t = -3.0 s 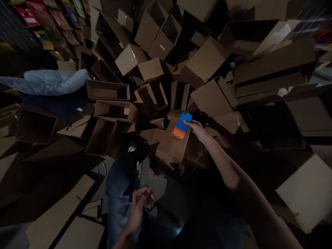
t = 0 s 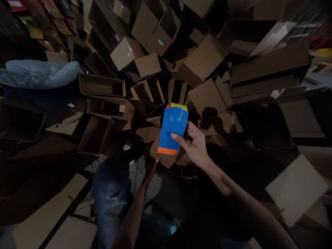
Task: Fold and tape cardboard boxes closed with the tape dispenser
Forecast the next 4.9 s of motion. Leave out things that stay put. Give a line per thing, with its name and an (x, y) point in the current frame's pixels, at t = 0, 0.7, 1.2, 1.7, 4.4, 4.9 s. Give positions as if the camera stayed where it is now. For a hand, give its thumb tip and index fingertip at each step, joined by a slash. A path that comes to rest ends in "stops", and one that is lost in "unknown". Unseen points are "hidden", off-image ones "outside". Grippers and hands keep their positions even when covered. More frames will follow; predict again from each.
blue and orange tape dispenser: (173, 129) (173, 133) (174, 134) (173, 138) (189, 127) (188, 120)
small brown cardboard box: hidden (163, 154) (165, 157) (159, 155) hidden (176, 141)
right hand: (172, 135)/(173, 124) (172, 137)/(173, 127) (173, 138)/(174, 129) (172, 144)/(173, 134) (189, 128)/(189, 122) (191, 117)/(189, 115)

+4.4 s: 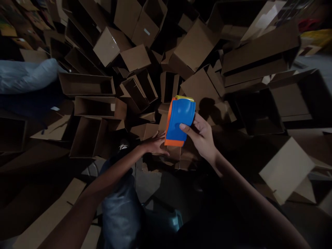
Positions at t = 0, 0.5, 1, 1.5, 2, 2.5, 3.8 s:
blue and orange tape dispenser: (180, 122) hidden (166, 106) (160, 104) (157, 112) (162, 117) (161, 115)
right hand: (181, 123)/(180, 116) (183, 111)/(181, 109) (181, 110)/(180, 109) (178, 109)/(178, 109) (177, 112)/(177, 111) (176, 115)/(176, 113) (174, 115)/(175, 116)

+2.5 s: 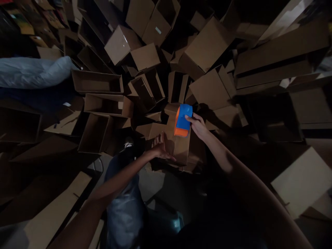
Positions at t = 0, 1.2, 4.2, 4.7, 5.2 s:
blue and orange tape dispenser: (184, 120) (177, 117) (168, 127) stops
small brown cardboard box: (176, 142) (175, 139) (171, 136) (170, 141) (171, 143)
left hand: (175, 161)/(163, 132) (182, 162)/(178, 145) (149, 130)/(150, 135) (149, 122)/(148, 129) (150, 119)/(146, 125)

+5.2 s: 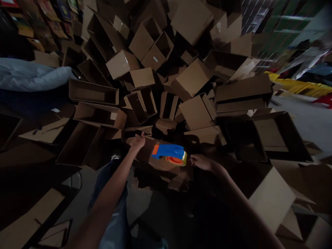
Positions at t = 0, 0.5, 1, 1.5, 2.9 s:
left hand: (142, 133)/(137, 138) (143, 133)/(140, 133) (150, 136)/(149, 135) (152, 138)/(150, 135) (154, 138)/(151, 135)
right hand: (189, 161)/(187, 164) (174, 143)/(173, 148) (170, 145)/(170, 148) (171, 146)/(172, 150) unknown

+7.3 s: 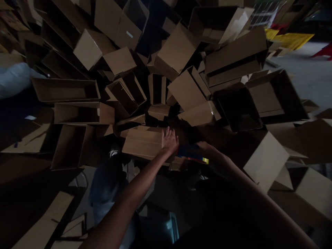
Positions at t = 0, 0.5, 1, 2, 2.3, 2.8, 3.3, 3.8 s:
blue and orange tape dispenser: (192, 153) (186, 152) (183, 154) (183, 155) (183, 155) (184, 157) (182, 141) (179, 147)
left hand: (177, 136)/(174, 129) (176, 136)/(174, 130) (176, 136)/(174, 130) (175, 135)/(173, 131) (175, 134)/(174, 131) (175, 135)/(175, 131) (176, 136)/(175, 131) (168, 131)/(173, 126)
right hand: (187, 150)/(193, 153) (183, 150)/(188, 152) (181, 152)/(185, 152) unknown

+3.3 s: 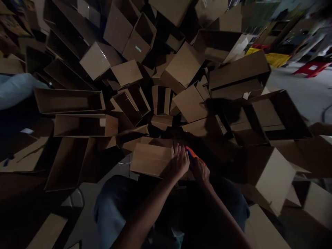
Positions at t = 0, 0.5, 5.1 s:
blue and orange tape dispenser: (191, 156) (189, 163) (193, 164)
left hand: (187, 151)/(185, 145) (179, 146)/(183, 140) (159, 152)/(140, 138)
right hand: (191, 161)/(193, 161) (193, 157)/(188, 154) unknown

